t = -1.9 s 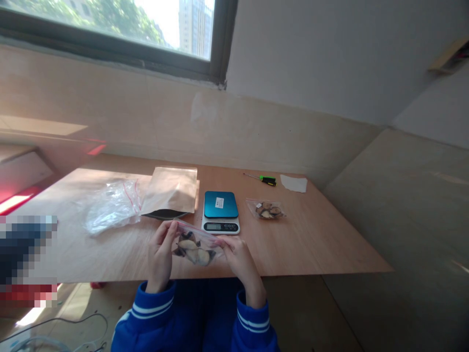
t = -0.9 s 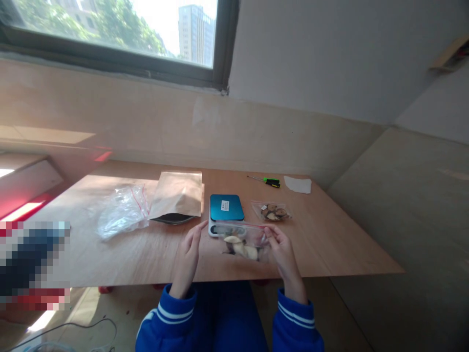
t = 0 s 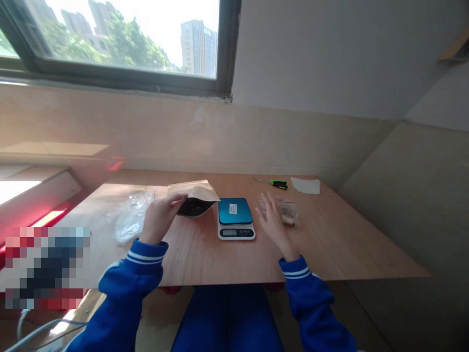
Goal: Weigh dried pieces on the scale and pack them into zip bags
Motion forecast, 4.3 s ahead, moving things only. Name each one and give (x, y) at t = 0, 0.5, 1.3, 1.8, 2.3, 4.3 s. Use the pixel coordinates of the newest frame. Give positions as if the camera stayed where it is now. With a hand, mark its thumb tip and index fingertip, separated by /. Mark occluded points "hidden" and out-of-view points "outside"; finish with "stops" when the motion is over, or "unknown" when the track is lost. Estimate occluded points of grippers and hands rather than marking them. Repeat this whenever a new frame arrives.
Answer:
bunch of brown dried slices: hidden hidden (198, 216) (208, 201) (238, 196) (232, 209)
left hand: (183, 200)/(187, 197) (188, 203)/(192, 199) (189, 202)/(193, 199) (192, 194)/(194, 191) (188, 192)/(189, 189) (186, 203)/(188, 199)

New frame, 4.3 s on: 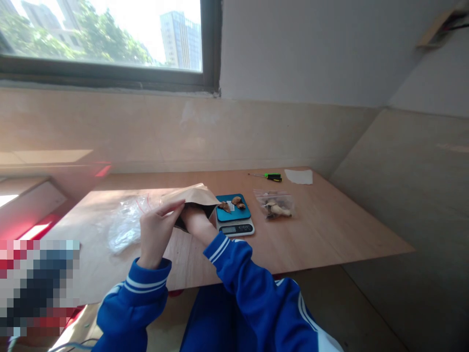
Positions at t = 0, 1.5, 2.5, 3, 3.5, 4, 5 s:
left hand: (183, 205)/(184, 201) (175, 201)/(175, 198) (180, 205)/(180, 201) (181, 213)/(181, 208) (182, 214)/(182, 210) (180, 213)/(181, 209) (172, 212)/(173, 208)

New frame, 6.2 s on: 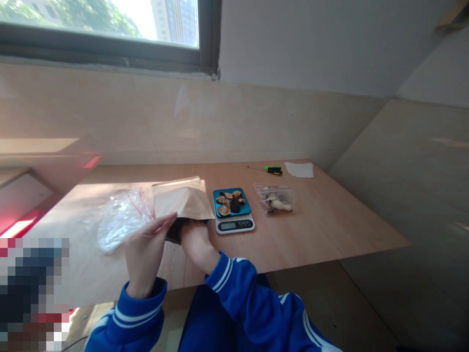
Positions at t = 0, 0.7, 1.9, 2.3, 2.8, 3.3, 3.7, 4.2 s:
clear zip bag with red seal: hidden hidden (198, 218) (212, 238) (211, 248) (202, 241) (201, 238) (202, 236)
left hand: (172, 221)/(174, 215) (173, 227)/(177, 219) (202, 251)/(207, 230) (205, 245)/(205, 226) (209, 254)/(206, 233) (188, 238)/(183, 233) (189, 234)/(183, 239) (191, 231)/(185, 236)
right hand: (180, 231)/(171, 225) (180, 249)/(178, 239) (218, 225)/(212, 221) (211, 239)/(214, 242) (216, 237)/(224, 246) (235, 219)/(230, 211) (233, 215)/(230, 199) (238, 209)/(238, 202)

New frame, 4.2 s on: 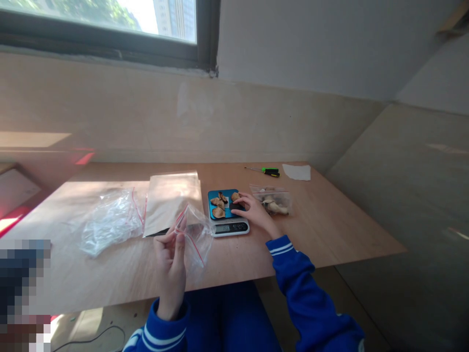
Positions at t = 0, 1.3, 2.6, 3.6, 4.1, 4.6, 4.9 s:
clear zip bag with red seal: (193, 240) (207, 232) (203, 231) stops
bunch of brown dried slices: (223, 204) (223, 204) (223, 204) (211, 207) (197, 219) (195, 222) (199, 221)
left hand: (182, 235)/(175, 239) (199, 227)/(194, 227) (190, 227)/(186, 231) (191, 227)/(187, 228) (183, 228)/(181, 231) stops
right hand: (233, 211)/(234, 204) (227, 215)/(220, 211) (221, 200)/(215, 190) (215, 202)/(209, 199) (213, 198)/(205, 198) (225, 210)/(219, 208) (218, 212)/(206, 206)

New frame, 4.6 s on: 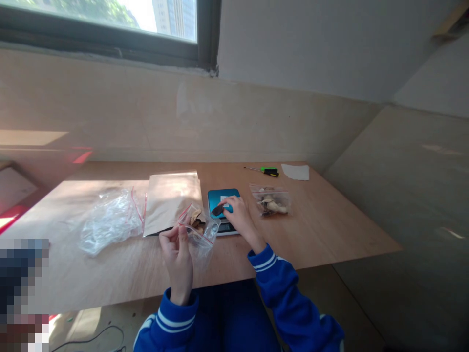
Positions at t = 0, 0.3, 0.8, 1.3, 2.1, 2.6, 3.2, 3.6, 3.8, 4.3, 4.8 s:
clear zip bag with red seal: (199, 232) (202, 231) (197, 234) (212, 232) (226, 261) (226, 259) (223, 243) (222, 251) (222, 248) (217, 250) (216, 250)
bunch of brown dried slices: (196, 221) (200, 219) (198, 223) (206, 228) (224, 270) (223, 265) (219, 246) (219, 256) (220, 253) (215, 256) (215, 256)
left hand: (183, 227)/(180, 231) (185, 228)/(182, 231) (182, 233)/(180, 236) (192, 249)/(196, 248) (201, 248)/(209, 236) (187, 241)/(186, 243) (191, 237)/(189, 239) (205, 242)/(207, 241) (206, 244)/(206, 236) (207, 244)/(206, 240) (203, 245)/(208, 240)
right hand: (225, 209)/(219, 207) (219, 210)/(207, 205) (216, 219)/(220, 221) (227, 238)/(222, 227) (256, 247)/(236, 238) (269, 237)/(257, 241) (262, 229)/(260, 221) (220, 239)/(221, 242) (222, 235)/(223, 239) (214, 235)/(211, 241) (213, 239)/(214, 238)

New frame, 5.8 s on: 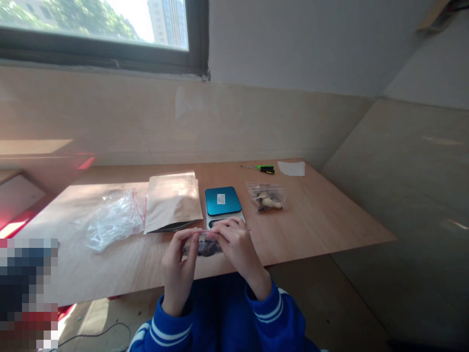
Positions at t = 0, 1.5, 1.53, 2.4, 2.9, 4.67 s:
clear zip bag with red seal: (208, 243) (201, 246) (201, 246) (201, 250) (199, 251) (270, 202)
bunch of brown dried slices: (207, 247) (201, 249) (201, 249) (200, 253) (197, 255) (269, 206)
left hand: (197, 238)/(197, 233) (195, 240)/(195, 236) (194, 240)/(194, 236) (181, 237)/(183, 233) (174, 235)/(180, 234) (171, 202)/(174, 195)
right hand: (209, 230)/(207, 237) (205, 237)/(206, 234) (205, 237)/(206, 236) (215, 234)/(207, 242) (222, 238)/(215, 241) (198, 220)/(183, 217)

